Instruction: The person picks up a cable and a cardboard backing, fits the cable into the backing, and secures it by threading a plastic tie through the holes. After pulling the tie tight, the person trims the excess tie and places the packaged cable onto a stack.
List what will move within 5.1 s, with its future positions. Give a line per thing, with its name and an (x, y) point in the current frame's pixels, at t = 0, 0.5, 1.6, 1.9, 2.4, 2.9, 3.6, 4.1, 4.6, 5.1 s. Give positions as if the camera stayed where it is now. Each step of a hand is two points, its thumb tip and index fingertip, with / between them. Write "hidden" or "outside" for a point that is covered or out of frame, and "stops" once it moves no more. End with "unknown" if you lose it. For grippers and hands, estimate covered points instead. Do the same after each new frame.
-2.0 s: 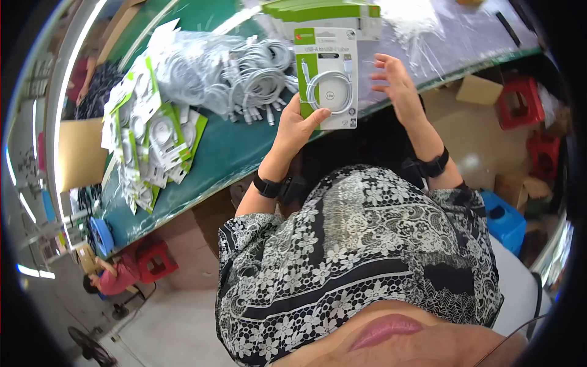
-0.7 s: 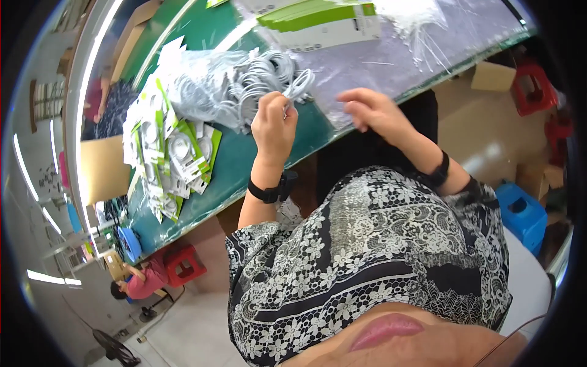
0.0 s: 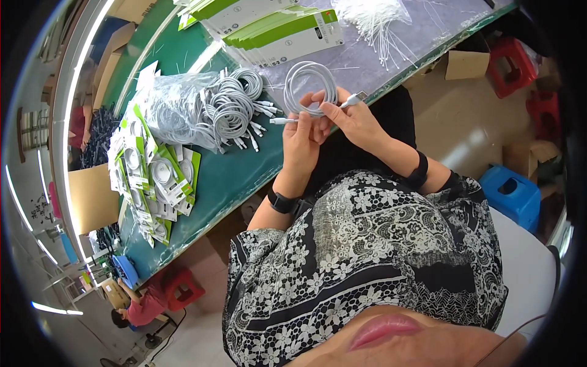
coiled grey USB cable: (310, 88) (315, 93) (324, 105) (317, 101) (333, 109) (344, 118) (348, 125) (353, 78) (318, 59) (312, 68)
green-white cardboard backing: hidden hidden hidden hidden hidden hidden (292, 39) (292, 39) (311, 55) (315, 69)
left hand: (306, 111)/(316, 95) (301, 112)/(308, 99) (308, 121)/(319, 109) (298, 114)/(308, 105) (311, 117)/(328, 106) (322, 117)/(338, 116) (334, 114)/(340, 131) (272, 37)/(259, 25) (271, 52)/(270, 46) (307, 78)/(307, 72)
right hand: (324, 102)/(316, 102) (344, 95)/(338, 84) (345, 110)/(347, 121) (353, 104)/(340, 97) (358, 89)/(341, 87) (353, 105)/(358, 98) (352, 116)/(352, 119) (366, 82)/(359, 82) (327, 59)/(322, 64) (331, 83)/(332, 81)

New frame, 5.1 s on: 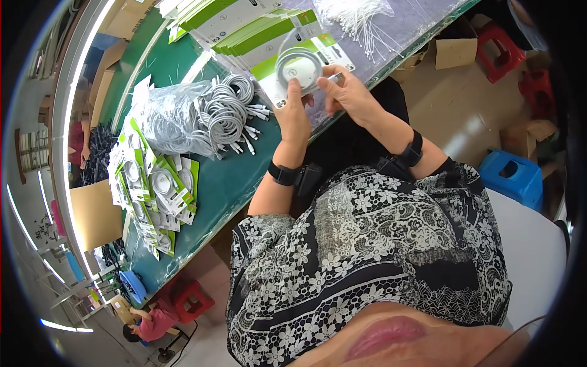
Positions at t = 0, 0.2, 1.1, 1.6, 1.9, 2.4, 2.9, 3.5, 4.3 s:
coiled grey USB cable: (299, 70) (293, 75) (314, 88) (313, 91) (314, 80) (313, 77) (320, 78) (310, 74) hidden
green-white cardboard backing: (303, 71) (300, 76) (325, 99) (328, 99) (334, 89) (328, 83) (336, 86) (331, 80) (301, 59)
white plastic zip tie: hidden hidden hidden (385, 46) (392, 38) (324, 112) (320, 113) (336, 120) (332, 94)
left hand: (295, 80)/(295, 74) (291, 85)/(290, 79) (319, 101)/(318, 92) (314, 99)/(314, 92) (315, 90)/(317, 84) (316, 87)/(318, 82) (322, 91)/(327, 86) (315, 86)/(316, 79) (292, 82)/(301, 82)
right hand: (319, 83)/(320, 81) (344, 84)/(346, 61) (331, 107)/(326, 99) (401, 54)/(405, 50) (411, 45)/(410, 42) (350, 99)/(348, 96) (347, 105)/(344, 99) (366, 102)/(367, 99) (365, 101)/(366, 97)

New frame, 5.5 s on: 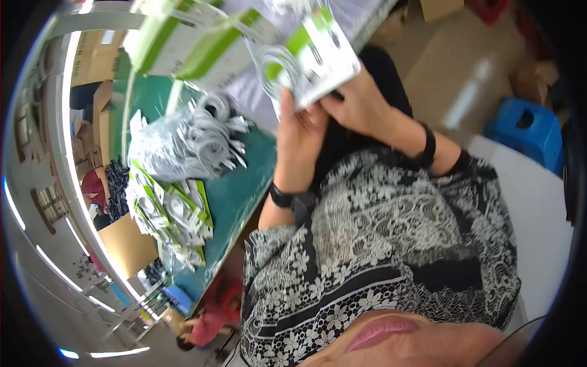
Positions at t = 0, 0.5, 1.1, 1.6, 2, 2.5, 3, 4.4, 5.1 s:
coiled grey USB cable: (279, 72) (271, 71) (273, 67) (271, 67) (282, 68) (295, 75) (309, 71) (399, 117) (382, 111)
green-white cardboard backing: (309, 62) (298, 65) (293, 60) (283, 65) (291, 63) (303, 66) (302, 64) (365, 109) (349, 109)
white plastic zip tie: hidden hidden (317, 101) (319, 104) (319, 97) (335, 104) (349, 114) hidden hidden
left hand: (279, 90)/(293, 76) (280, 90)/(297, 80) (287, 90)/(287, 73) (285, 95)/(285, 75) (294, 94)/(296, 76) (293, 103)/(305, 73) (316, 103)/(313, 80) (347, 140)/(333, 121) (344, 132)/(331, 127)
right hand: (326, 93)/(321, 83) (335, 87)/(325, 75) (327, 85)/(317, 84) (320, 89)/(311, 90) (325, 88)/(317, 87) (339, 90)/(333, 91) (347, 93)/(342, 93) (357, 125)/(342, 100) (363, 118)/(347, 105)

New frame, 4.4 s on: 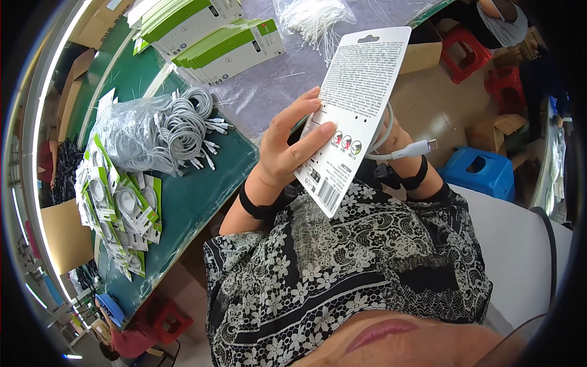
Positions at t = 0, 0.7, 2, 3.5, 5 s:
coiled grey USB cable: (382, 128) (370, 120) (299, 83) stops
green-white cardboard backing: (353, 117) (341, 114) (294, 79) (288, 81) (288, 82)
white plastic zip tie: hidden hidden (323, 96) (320, 107) (318, 110)
left hand: (333, 142)/(332, 117) (331, 135)/(330, 121) (297, 105)/(290, 86) (293, 107)/(270, 87) (292, 108)/(274, 88)
right hand: (338, 134)/(330, 109) (348, 127)/(340, 110) (329, 99)/(330, 93) (335, 111)/(329, 104) (334, 109)/(330, 105)

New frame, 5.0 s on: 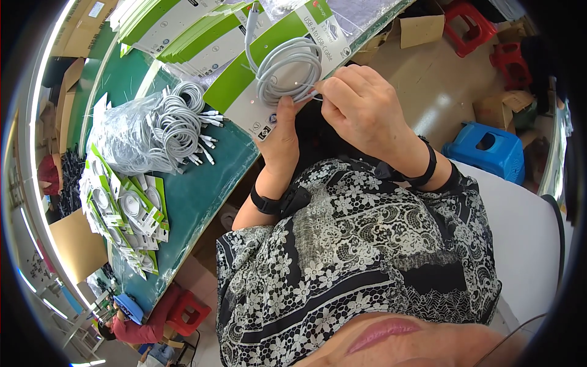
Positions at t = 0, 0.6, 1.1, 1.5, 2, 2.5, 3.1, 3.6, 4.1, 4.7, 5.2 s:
coiled grey USB cable: (289, 72) (303, 73) (291, 72) (297, 71) (298, 77) (296, 73) (288, 73) (300, 104) (312, 92) (306, 92) (314, 98)
green-white cardboard backing: (279, 68) (281, 71) (284, 68) (284, 69) (302, 73) (301, 68) (291, 72) (309, 94) (309, 93) (298, 88) (307, 92)
white plastic zip tie: (315, 96) (312, 95) (311, 95) (311, 100) (311, 106) (310, 98) (301, 92) (327, 105) (325, 76) (328, 77) (331, 78)
left hand: (286, 96)/(264, 76) (292, 99)/(274, 84) (287, 96)/(273, 78) (283, 96)/(270, 77) (287, 102)/(288, 82) (289, 105)/(286, 82) (283, 100)/(282, 82) (261, 112)/(275, 102) (291, 112)/(304, 109) (291, 113)/(301, 107) (298, 117)/(307, 111)
right hand: (333, 94)/(327, 91) (331, 96)/(325, 92) (328, 97)/(322, 88) (317, 96)/(315, 89) (318, 101)/(309, 80) (317, 87)/(311, 73) (319, 92)/(306, 85) (337, 73)/(326, 88) (339, 103)/(334, 81) (336, 116)/(324, 101) (342, 94)/(336, 66)

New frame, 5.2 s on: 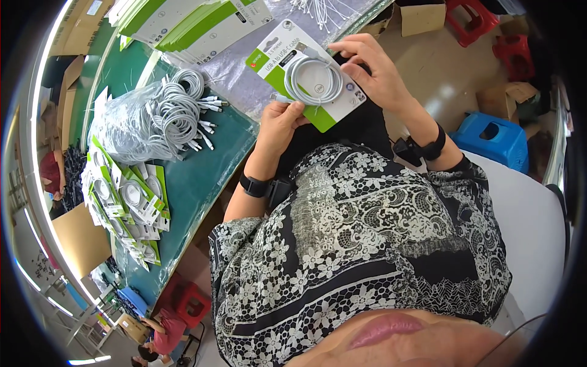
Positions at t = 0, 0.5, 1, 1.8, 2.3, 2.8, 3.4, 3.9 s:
coiled grey USB cable: (314, 81) (318, 80) (315, 85) (294, 74) (297, 75) (298, 78) (296, 78) (301, 76)
left hand: (297, 100)/(306, 95) (307, 102)/(314, 97) (297, 97)/(306, 92) (282, 96)/(272, 85) (275, 84)/(270, 74) (284, 65)/(280, 57) (295, 67)/(302, 51) (299, 67)/(303, 58)
right hand: (340, 74)/(334, 47) (327, 77)/(330, 45) (326, 109)/(320, 96) (306, 96)/(298, 84) (325, 86)/(315, 81) (321, 92)/(315, 84) (319, 90)/(313, 84) (319, 95)/(317, 88)

